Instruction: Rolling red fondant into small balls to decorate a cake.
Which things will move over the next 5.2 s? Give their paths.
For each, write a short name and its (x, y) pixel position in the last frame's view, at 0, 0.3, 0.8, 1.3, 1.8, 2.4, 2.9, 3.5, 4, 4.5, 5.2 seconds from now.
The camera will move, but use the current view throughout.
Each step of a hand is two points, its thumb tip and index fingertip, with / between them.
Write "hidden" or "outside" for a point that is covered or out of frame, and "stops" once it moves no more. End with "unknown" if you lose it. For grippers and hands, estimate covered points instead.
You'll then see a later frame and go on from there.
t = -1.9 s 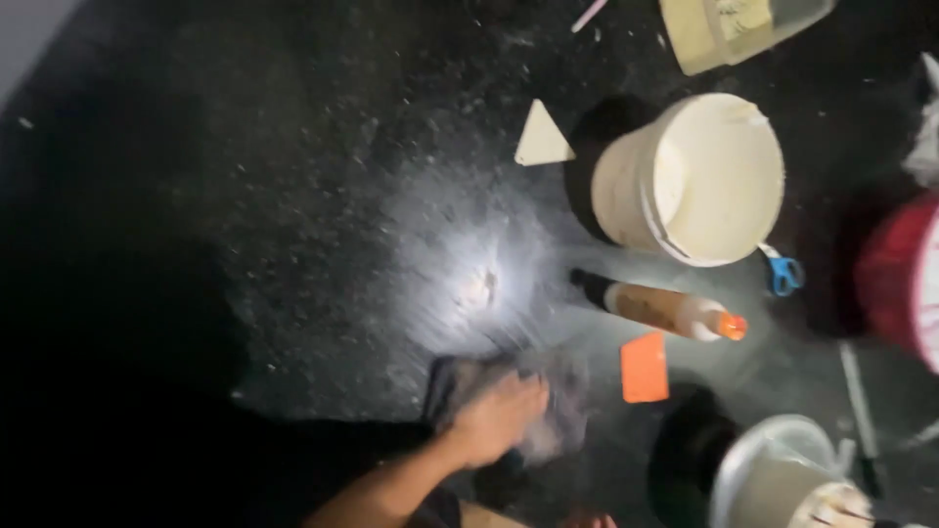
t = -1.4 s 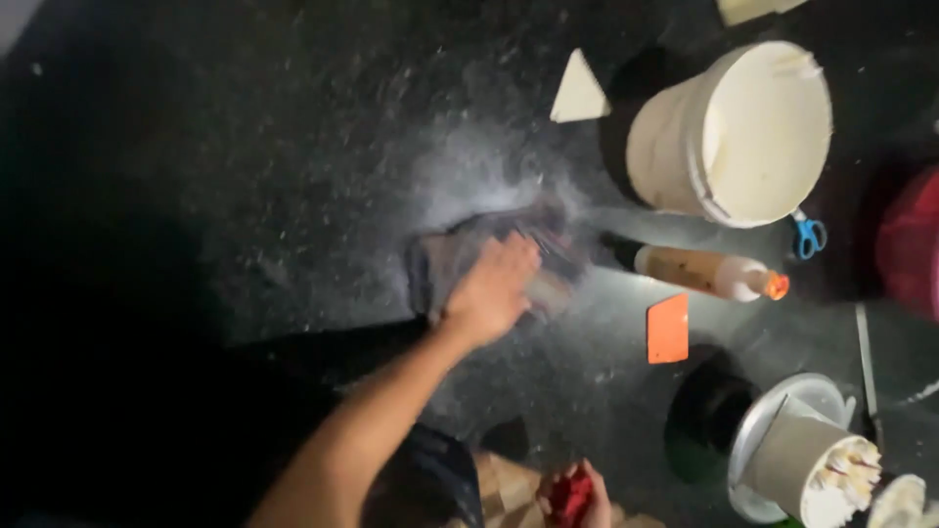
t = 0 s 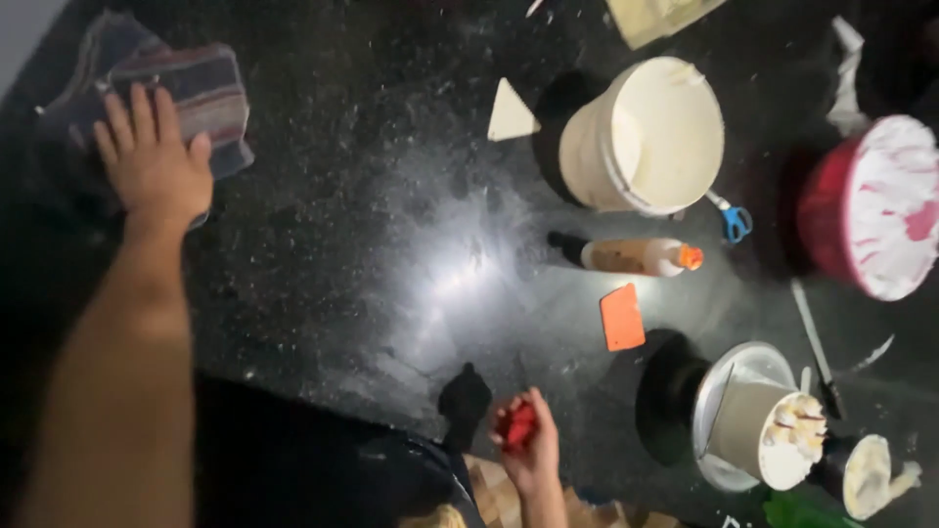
striped cloth: (150, 117) (144, 162) stops
crumbly red fondant: (518, 425) (440, 318) hidden hidden hidden (413, 298) (421, 292) (418, 296) (429, 297) (433, 288) (461, 283)
left hand: (210, 131)/(157, 77) (357, 246)/(348, 219) (442, 284)/(440, 265) (453, 296)/(453, 266) (453, 298)/(462, 268) (461, 280)/(463, 260) (447, 265)/(448, 246) (457, 277)/(455, 249) (455, 296)/(454, 261) (459, 303)/(459, 272) (438, 261)/(444, 246)
right hand: (536, 395)/(521, 407) (448, 296)/(440, 300) (452, 294)/(434, 284) (471, 283)/(451, 260) (488, 280)/(468, 255) (471, 294)/(460, 269) (460, 294)/(450, 273) (474, 276)/(461, 255) (480, 273)/(466, 251) (484, 278)/(473, 255) (455, 295)/(452, 262)

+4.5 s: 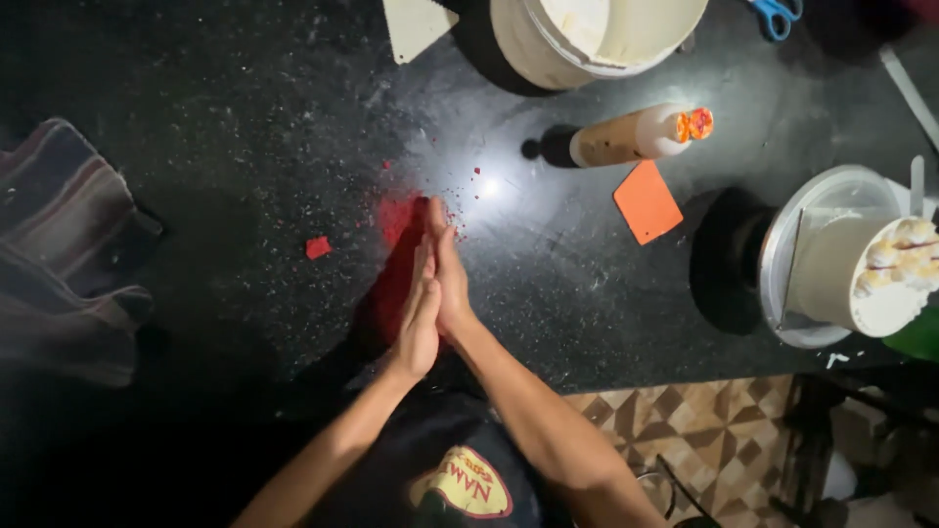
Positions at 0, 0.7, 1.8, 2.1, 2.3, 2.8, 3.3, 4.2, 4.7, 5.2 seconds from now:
crumbly red fondant: (399, 264) (425, 247) (408, 252) (428, 255) (401, 255) (406, 274) (393, 277) (405, 281) (416, 283) (417, 296)
left hand: (425, 277)/(421, 234) (385, 237)/(396, 207) (406, 268)/(417, 229) (380, 240)/(400, 212) (418, 276)/(423, 236) (345, 260)/(332, 222) (382, 288)/(377, 281) (366, 307)/(378, 283) (401, 304)/(404, 273) (386, 314)/(395, 285)
right hand: (448, 232)/(435, 202) (414, 275)/(405, 229) (430, 240)/(436, 197) (412, 281)/(417, 228) (443, 241)/(454, 200) (430, 257)/(440, 207) (408, 314)/(404, 298) (449, 313)/(434, 297) (430, 315)/(412, 296) (465, 293)/(462, 282)

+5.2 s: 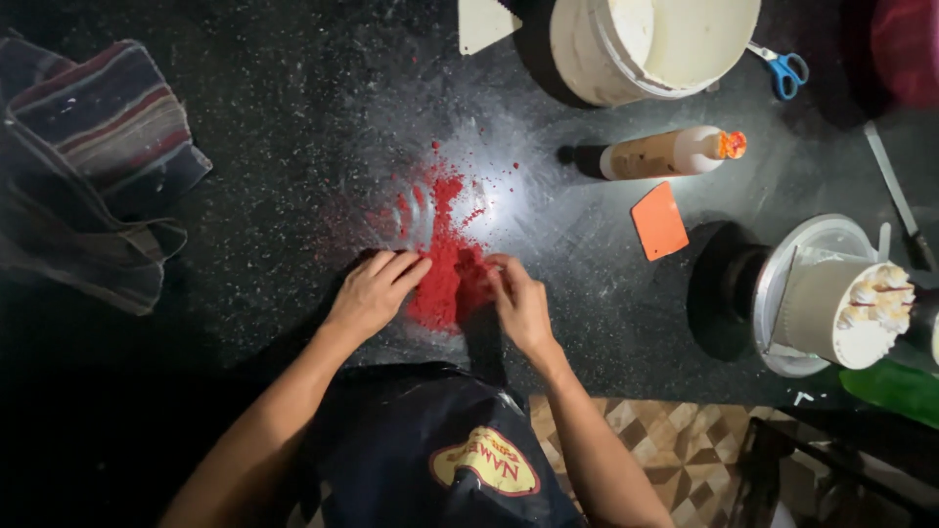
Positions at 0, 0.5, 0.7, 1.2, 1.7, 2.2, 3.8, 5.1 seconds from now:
green bottle with red cap: (892, 392) (892, 392) (892, 392) (892, 392) (892, 392) (892, 392) (892, 392) (838, 422)
left hand: (410, 285)/(424, 258) (388, 277)/(394, 264) (399, 278)/(396, 270) (416, 276)/(411, 268) (414, 282)/(427, 263) (413, 302)/(413, 258) (741, 478)/(749, 451) (895, 519)/(901, 516)
right hand: (492, 273)/(490, 263) (458, 314)/(460, 282) (460, 290)/(455, 278) (468, 286)/(463, 269) (463, 284)/(454, 267) (448, 300)/(439, 274) (690, 448)/(677, 456) (784, 503)/(771, 501)

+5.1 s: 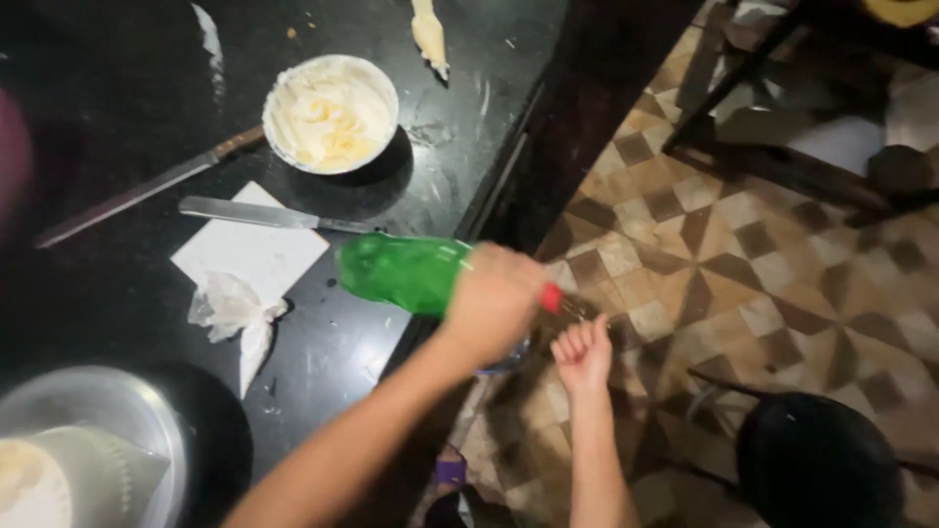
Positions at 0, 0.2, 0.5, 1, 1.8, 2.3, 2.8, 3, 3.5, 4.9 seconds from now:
green bottle with red cap: (433, 277) (376, 233) (293, 227) (324, 233) (351, 194) stops
left hand: (529, 299)/(528, 290) (384, 192)/(365, 186) (229, 152)/(214, 162) (243, 192)/(202, 167) outside outside outside outside outside outside
right hand: (605, 316)/(590, 342) (592, 304)/(580, 328) (572, 300)/(559, 313) (561, 305)/(547, 320) (535, 331)/(524, 344) (481, 331)/(479, 376) (528, 392)/(512, 431) (495, 402)/(472, 429) (424, 427)/(417, 457) outside

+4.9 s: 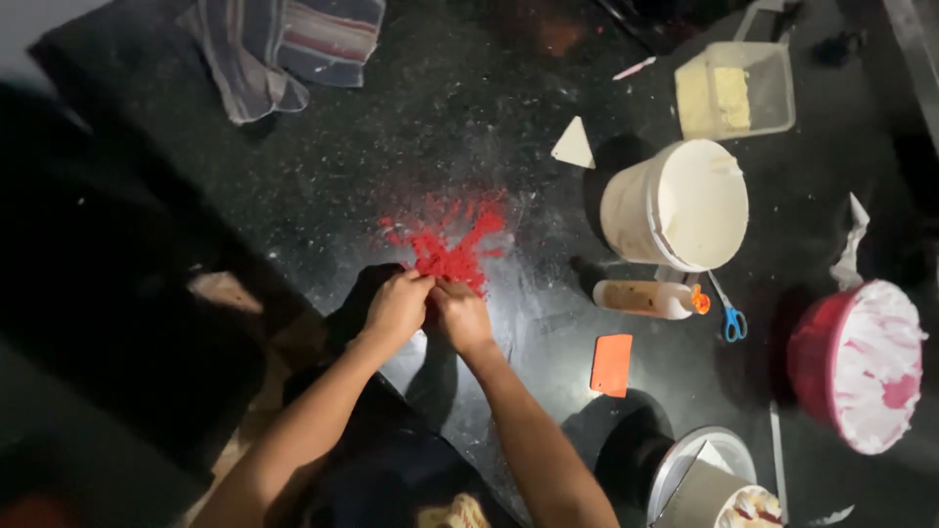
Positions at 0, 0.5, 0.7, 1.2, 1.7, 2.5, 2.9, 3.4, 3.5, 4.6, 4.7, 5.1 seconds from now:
crumbly red fondant: (445, 252) (446, 255) (445, 250) (448, 271) stops
left hand: (420, 292)/(432, 280) (425, 296)/(431, 282) (425, 292)/(428, 289) (474, 345)/(482, 332) (470, 345)/(478, 339) (459, 343)/(462, 313) (462, 349)/(468, 327) (468, 327)/(477, 313) (463, 330)/(474, 319) (473, 333)/(481, 329) (469, 344)/(481, 330) (475, 332)/(477, 324)
right hand: (431, 308)/(429, 291) (434, 312)/(431, 295) (438, 302)/(432, 287) (485, 348)/(489, 334) (483, 352)/(481, 336) (476, 337)/(479, 321) (480, 349)/(482, 326) (490, 329)/(487, 313) (485, 332)/(484, 317) (485, 339)/(486, 326) (485, 350)/(487, 328) (486, 338)/(488, 325)

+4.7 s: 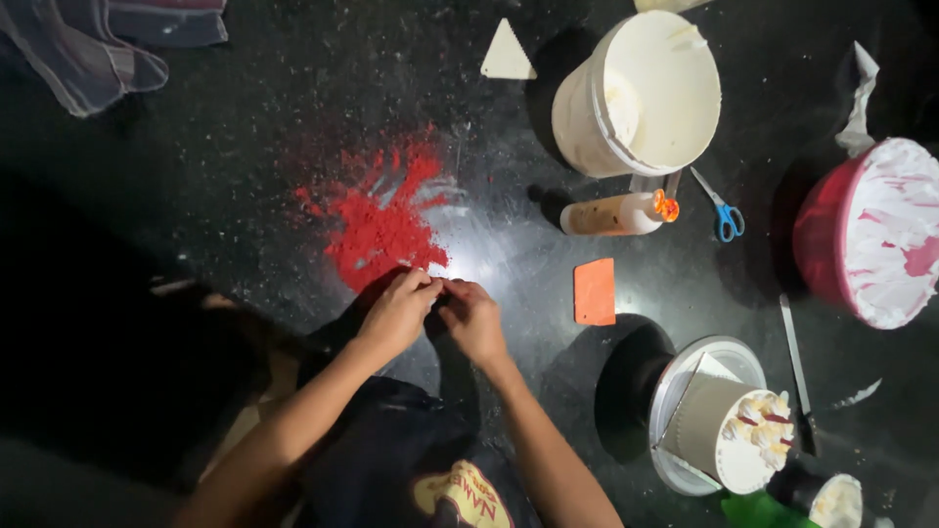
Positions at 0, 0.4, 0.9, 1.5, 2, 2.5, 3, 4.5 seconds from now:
left hand: (427, 305)/(438, 287) (432, 291)/(433, 282) (432, 292)/(434, 293) (398, 300)/(394, 280) (370, 278)/(372, 266) (360, 280)/(364, 271) (349, 273)/(354, 260) (445, 263)/(440, 220)
right hand: (447, 307)/(445, 284) (447, 294)/(447, 280) (446, 293)/(444, 282) (427, 296)/(426, 287) (397, 268)/(397, 238) (446, 256)/(436, 268) (447, 269)/(438, 272) (453, 268)/(428, 243)

